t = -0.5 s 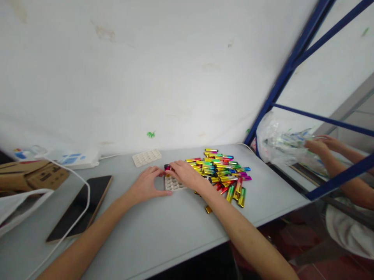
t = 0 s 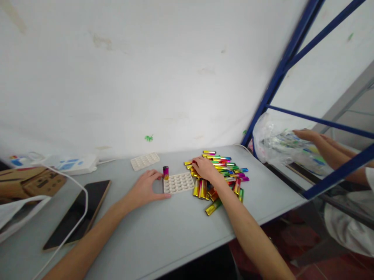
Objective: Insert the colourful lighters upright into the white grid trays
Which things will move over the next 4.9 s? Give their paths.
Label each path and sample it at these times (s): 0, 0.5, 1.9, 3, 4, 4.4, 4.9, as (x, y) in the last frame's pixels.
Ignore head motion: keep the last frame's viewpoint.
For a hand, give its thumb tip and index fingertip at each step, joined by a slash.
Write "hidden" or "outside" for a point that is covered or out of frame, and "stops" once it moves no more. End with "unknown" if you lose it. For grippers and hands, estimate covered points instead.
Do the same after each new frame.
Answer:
green and gold lighter: hidden hidden (185, 167) (168, 178) (166, 176) stops
right hand: (193, 162)/(192, 160) (204, 166)/(203, 166) (179, 163)/(185, 172) (169, 178)/(175, 181) (205, 161)/(204, 160) (212, 180)/(209, 171) (198, 189)/(197, 176)

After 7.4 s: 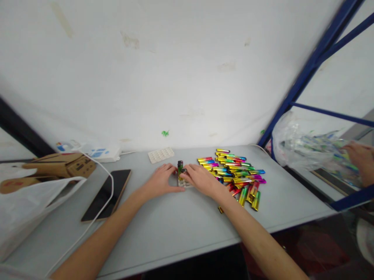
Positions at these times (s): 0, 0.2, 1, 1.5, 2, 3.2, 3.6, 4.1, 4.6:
blue and gold lighter: hidden hidden hidden (203, 165) (200, 169) (200, 169) (189, 174) (181, 177) (181, 176)
right hand: (181, 177)/(183, 175) (180, 179)/(183, 177) (216, 163)/(215, 160) (199, 159)/(200, 166) (194, 161)/(200, 172) (192, 166)/(199, 175) (186, 171)/(191, 178) (178, 180)/(185, 179) (213, 162)/(211, 162)

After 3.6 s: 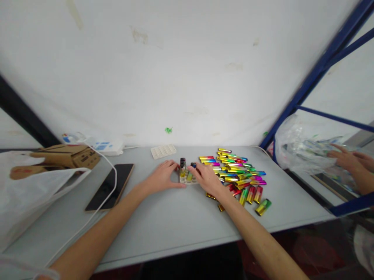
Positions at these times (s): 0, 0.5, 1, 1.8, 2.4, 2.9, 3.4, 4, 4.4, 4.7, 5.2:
blue and gold lighter: (191, 171) (183, 173) (183, 173) (183, 173) (183, 173) (183, 173) (183, 173) (183, 173) (183, 173) hidden hidden
silver and gold lighter: hidden hidden hidden (213, 175) (210, 165) (208, 165) (205, 164) (188, 175) (184, 177) stops
right hand: (188, 167)/(193, 175) (180, 177)/(187, 175) (215, 160)/(212, 161) (214, 177)/(216, 178) (208, 156)/(209, 164) (205, 157)/(211, 169) (201, 161)/(204, 169) (186, 177)/(189, 178) (181, 180)/(184, 177) (181, 182)/(188, 177) (242, 183)/(238, 177)

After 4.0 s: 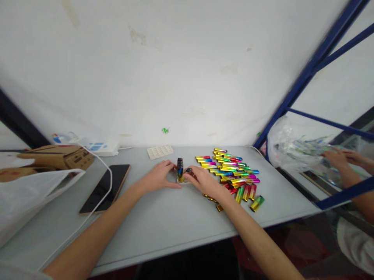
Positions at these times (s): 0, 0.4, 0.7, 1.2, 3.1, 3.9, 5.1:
red and gold lighter: hidden hidden hidden hidden (197, 160) (187, 161) (185, 163)
right hand: (183, 176)/(186, 178) (179, 180)/(181, 177) (178, 182)/(185, 176) (237, 182)/(233, 176) (197, 149)/(196, 165) (187, 158)/(186, 159) (218, 162)/(214, 161)

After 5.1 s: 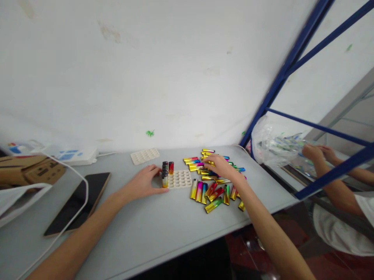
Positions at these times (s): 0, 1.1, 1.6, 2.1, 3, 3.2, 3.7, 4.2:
magenta and gold lighter: hidden (181, 164) (185, 162) (180, 165) (173, 171) stops
right hand: (206, 164)/(202, 163) (181, 153)/(181, 159) (181, 155)/(179, 166) unknown

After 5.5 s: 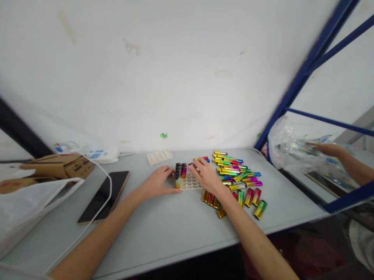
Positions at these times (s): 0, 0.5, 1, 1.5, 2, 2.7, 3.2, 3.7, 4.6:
silver and gold lighter: (196, 167) (186, 175) (184, 174) (184, 175) (184, 175) (184, 175) (184, 175) (184, 175) hidden
blue and gold lighter: hidden hidden hidden hidden (221, 162) (203, 163) (201, 164) (188, 177) (184, 177)
right hand: (190, 165)/(192, 171) (183, 175)/(186, 177) (181, 179)/(187, 176) (217, 176)/(216, 176) (212, 161)/(211, 160) (196, 159)/(199, 167) (194, 161)/(196, 170) (184, 178)/(189, 180) (219, 166)/(221, 168)

